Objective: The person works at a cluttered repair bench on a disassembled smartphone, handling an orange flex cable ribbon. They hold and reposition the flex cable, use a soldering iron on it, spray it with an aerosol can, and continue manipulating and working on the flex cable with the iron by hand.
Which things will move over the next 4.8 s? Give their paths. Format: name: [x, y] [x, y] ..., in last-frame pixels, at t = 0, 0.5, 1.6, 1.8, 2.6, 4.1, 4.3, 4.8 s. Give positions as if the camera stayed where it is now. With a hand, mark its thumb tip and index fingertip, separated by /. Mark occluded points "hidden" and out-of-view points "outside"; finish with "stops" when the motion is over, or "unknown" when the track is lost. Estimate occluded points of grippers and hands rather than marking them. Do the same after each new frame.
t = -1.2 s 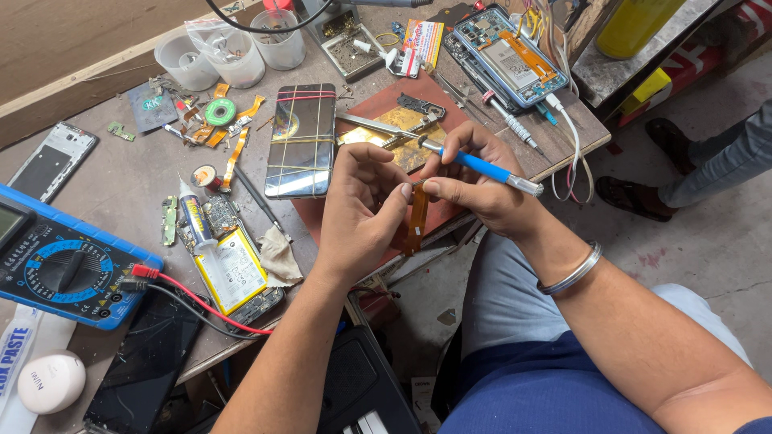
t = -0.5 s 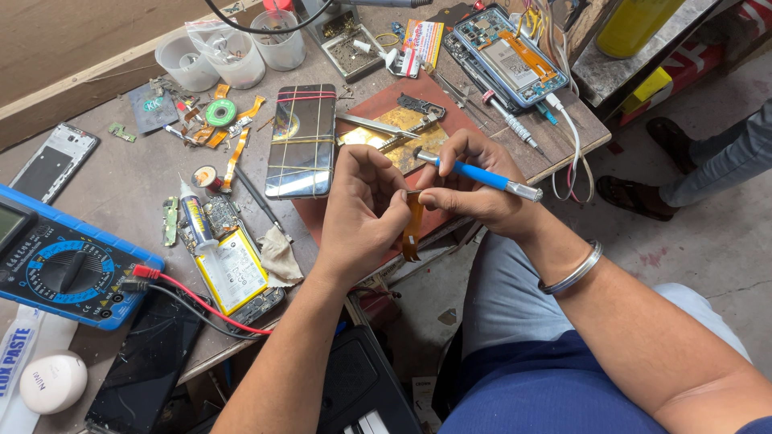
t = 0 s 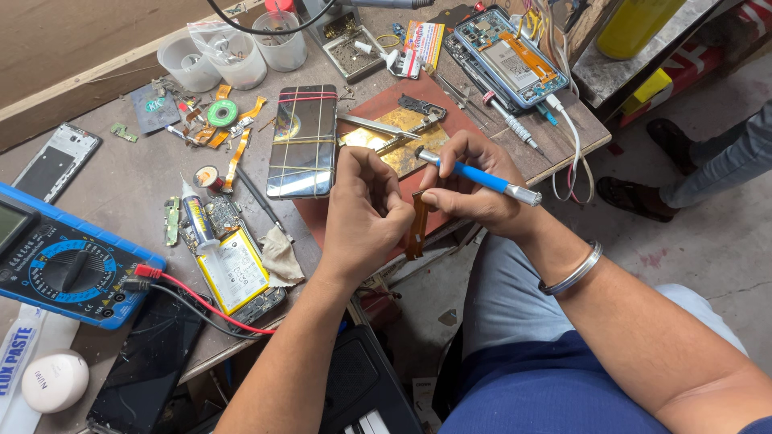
orange flex cable ribbon: [416, 227] [421, 219] [426, 225] [428, 226] [416, 224] [412, 178] [414, 178] [417, 138]
blue-handled precision knife: [478, 176] [481, 168] [476, 174] [475, 175] [474, 171] [483, 151] [483, 151] [501, 133]
left hand: [404, 197]/[384, 172] [405, 187]/[390, 164] [414, 201]/[394, 170] [414, 203]/[396, 174] [402, 194]/[386, 172] [406, 185]/[410, 167] [409, 186]/[414, 166] [413, 183]/[386, 134]
right hand: [434, 196]/[448, 172] [438, 187]/[452, 162] [434, 197]/[447, 174] [434, 198]/[445, 175] [430, 190]/[443, 170] [445, 163]/[454, 137] [445, 152]/[451, 135] [473, 130]/[488, 112]

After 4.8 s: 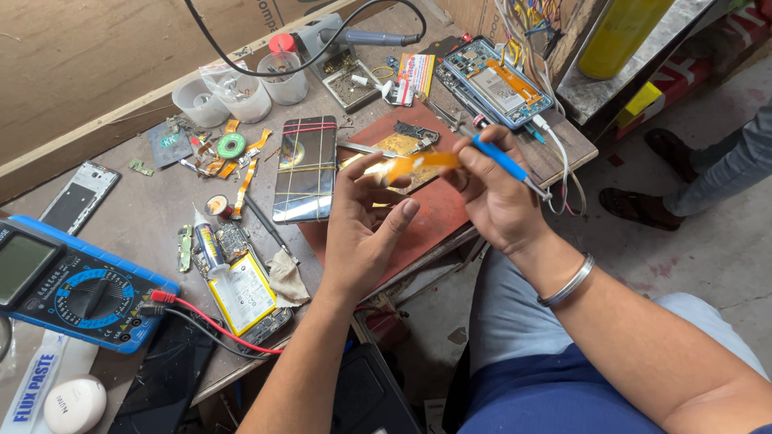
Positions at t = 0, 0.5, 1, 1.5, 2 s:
orange flex cable ribbon: [416, 164] [381, 187] [382, 203] [368, 208] [367, 208]
blue-handled precision knife: [496, 157] [477, 195] [476, 190] [488, 184] [463, 193]
left hand: [413, 207]/[387, 161] [404, 201]/[404, 193] [406, 202]/[393, 200] [397, 199]/[381, 198] [394, 199]/[383, 194]
right hand: [469, 155]/[483, 138] [434, 199]/[449, 181] [435, 202]/[449, 179] [466, 177]/[459, 154] [434, 194]/[437, 183]

